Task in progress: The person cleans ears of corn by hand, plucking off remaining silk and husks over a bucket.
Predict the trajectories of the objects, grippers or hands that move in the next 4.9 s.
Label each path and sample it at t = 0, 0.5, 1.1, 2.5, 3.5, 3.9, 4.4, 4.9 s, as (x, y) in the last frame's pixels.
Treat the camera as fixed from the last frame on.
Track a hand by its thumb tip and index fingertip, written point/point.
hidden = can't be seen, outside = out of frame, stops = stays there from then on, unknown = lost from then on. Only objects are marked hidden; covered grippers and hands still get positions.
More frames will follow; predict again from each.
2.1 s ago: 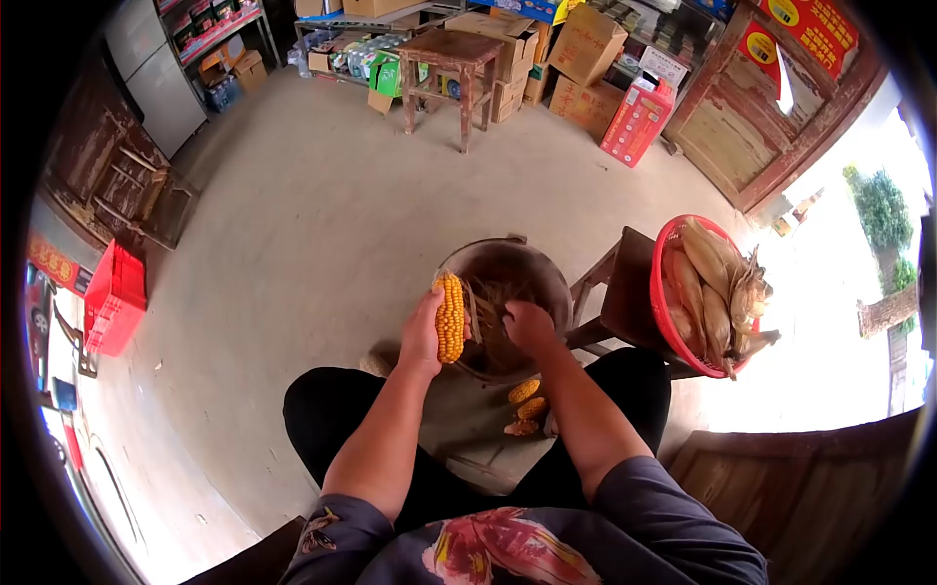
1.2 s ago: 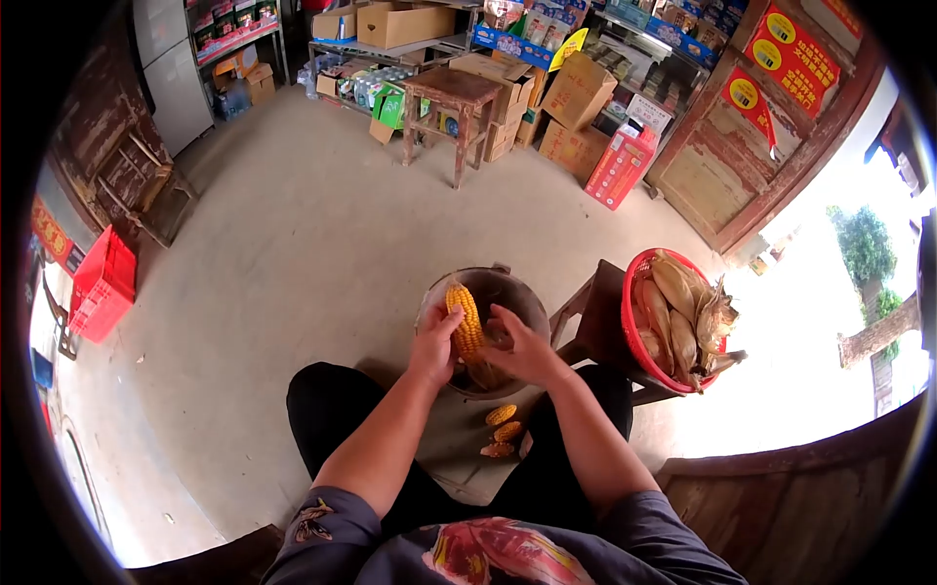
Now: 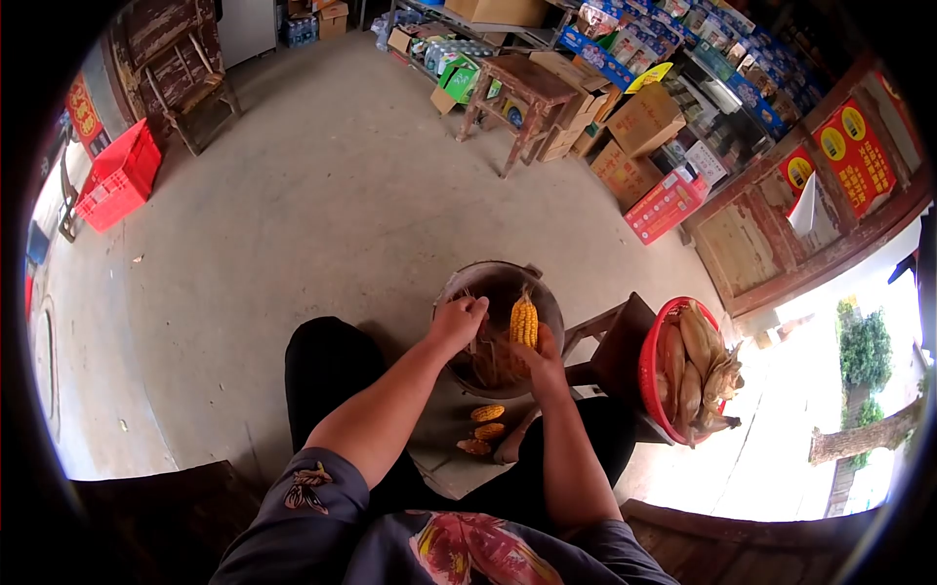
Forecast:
left hand: (488, 299)/(475, 315) (496, 306)/(484, 313) (499, 307)/(492, 310) (504, 324)/(492, 331) (511, 327)/(503, 331) (509, 319)/(506, 325) (497, 315)/(489, 322) (513, 322)/(507, 325)
right hand: (514, 343)/(523, 322) (503, 353)/(512, 330) (508, 350)/(514, 329) (503, 350)/(523, 321) (533, 331)/(518, 327) (545, 325)/(522, 325) (533, 330)/(516, 325) (541, 330)/(520, 326)

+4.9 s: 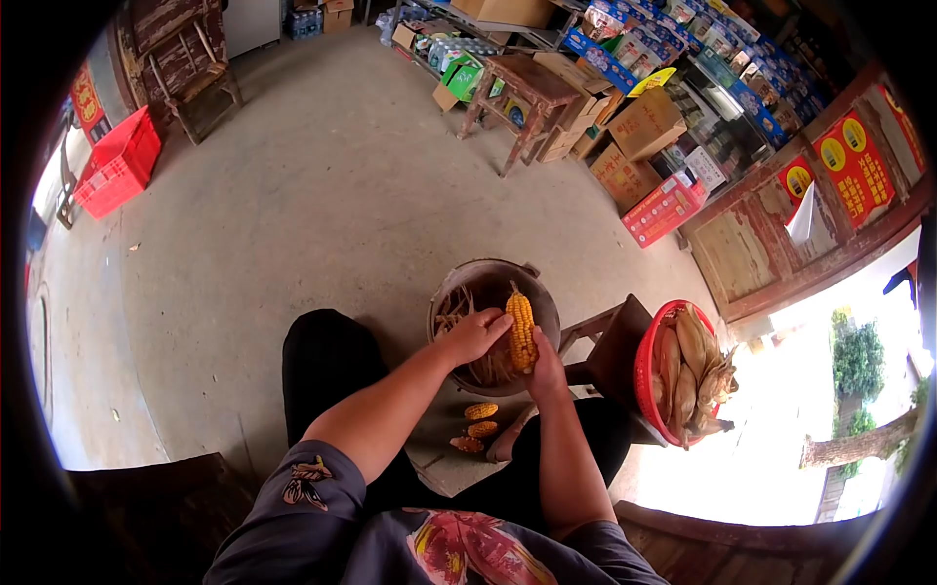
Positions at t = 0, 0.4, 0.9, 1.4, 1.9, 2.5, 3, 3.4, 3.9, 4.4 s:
left hand: (511, 319)/(505, 323) (475, 292)/(475, 307) (495, 302)/(485, 309) (494, 328)/(484, 337) (510, 319)/(502, 328) (500, 305)/(498, 312) (500, 312)/(498, 313) (512, 327)/(505, 342) (490, 302)/(478, 291) (490, 296)/(485, 316)
right hand: (539, 328)/(518, 324) (525, 332)/(511, 325) (518, 335)/(510, 327) (538, 327)/(527, 319) (531, 331)/(520, 323) (527, 334)/(516, 326) (543, 327)/(525, 322) (534, 327)/(523, 320) stops

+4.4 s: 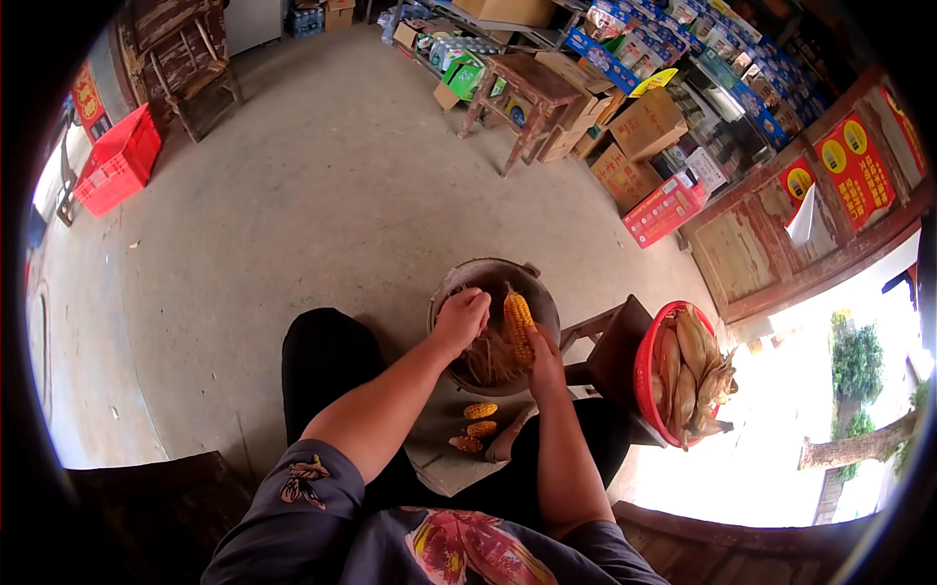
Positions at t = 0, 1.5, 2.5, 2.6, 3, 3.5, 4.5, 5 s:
husked yellow ear of corn: (518, 329) (530, 326) (502, 299) (495, 291) (486, 296) (490, 309) (496, 311) (500, 312)
left hand: (490, 296)/(486, 316) (519, 331)/(516, 330) (498, 296)/(508, 287) (494, 292)/(502, 281) (487, 293)/(485, 282) (492, 304)/(491, 291) (502, 314)/(500, 297) (502, 311)/(504, 300)
right hand: (534, 328)/(525, 322) (545, 326)/(523, 321) (536, 316)/(495, 327) (513, 325)/(491, 337) (559, 311)/(544, 318) (506, 348)/(510, 339) (521, 328)/(519, 326) (506, 342)/(505, 342)

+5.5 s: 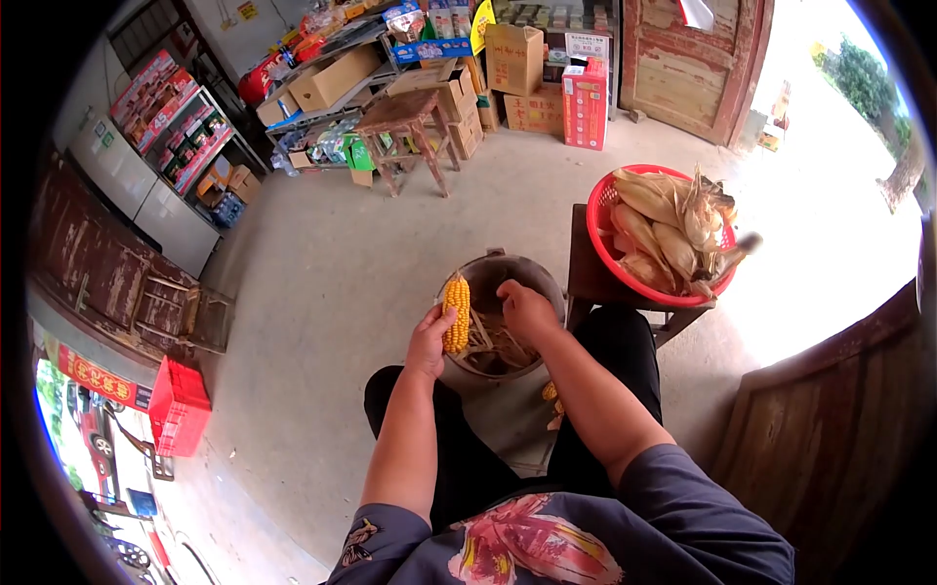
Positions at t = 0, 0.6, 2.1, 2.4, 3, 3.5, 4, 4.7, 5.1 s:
left hand: (450, 307)/(458, 302) (460, 311)/(466, 302) (472, 316)/(462, 299) (479, 320)/(463, 298) (485, 325)/(469, 303) (475, 319)/(465, 302) (478, 321)/(468, 303) (464, 312)/(462, 302) (477, 321)/(467, 303)
right hand: (502, 304)/(503, 297) (477, 314)/(483, 316) (484, 309)/(487, 307) (489, 309)/(492, 307) (493, 295)/(496, 295) (502, 291)/(505, 289) (492, 303)/(494, 303) (483, 316)/(486, 309) (486, 312)/(491, 310)

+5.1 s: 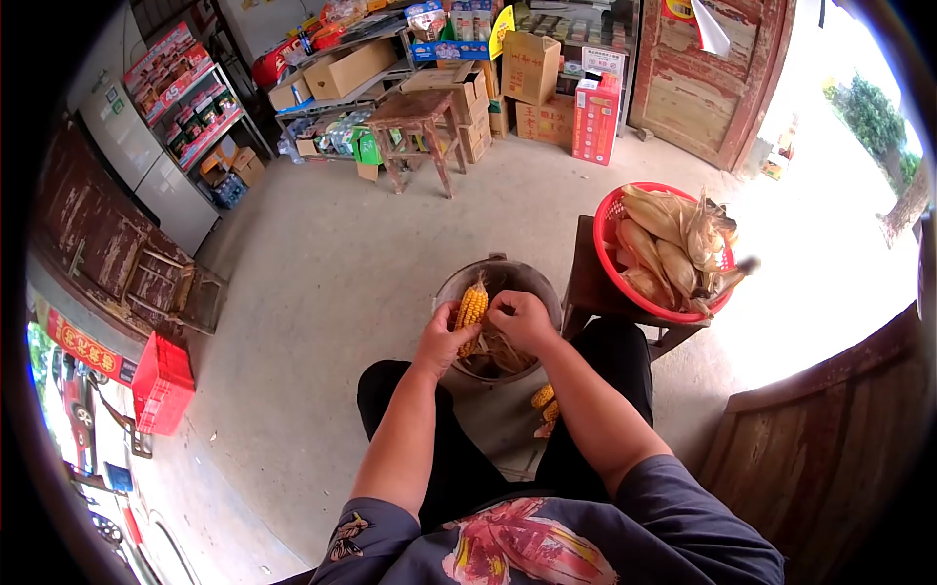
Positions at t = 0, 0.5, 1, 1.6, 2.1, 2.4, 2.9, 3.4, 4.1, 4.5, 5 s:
right hand: (488, 314)/(493, 313) (496, 303)/(498, 298) (506, 292)/(505, 296) (509, 293)/(513, 296) (500, 300)/(502, 303) (504, 299)/(506, 303) (493, 303)/(497, 298) (507, 303)/(514, 302) (498, 295)/(498, 292) (501, 291)/(501, 302) (465, 350)/(472, 312)

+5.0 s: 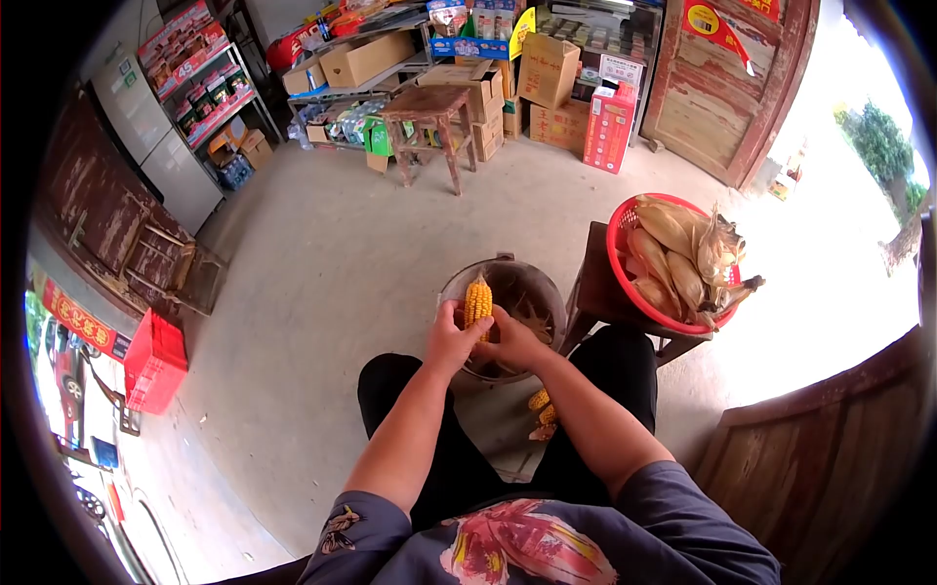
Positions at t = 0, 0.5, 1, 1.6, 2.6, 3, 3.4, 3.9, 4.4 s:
left hand: (487, 316)/(466, 305) (487, 299)/(470, 302) (445, 276)/(446, 278) (464, 293)/(456, 292) (463, 297)/(457, 301) (446, 283)/(444, 288) (465, 287)/(457, 295) (442, 279)/(440, 291) (471, 300)/(462, 312)
right hand: (472, 348)/(480, 310) (484, 340)/(491, 314) (489, 330)/(475, 311) (475, 331)/(477, 306) (477, 333)/(487, 309) (475, 333)/(481, 311) (480, 320)/(486, 303) stops

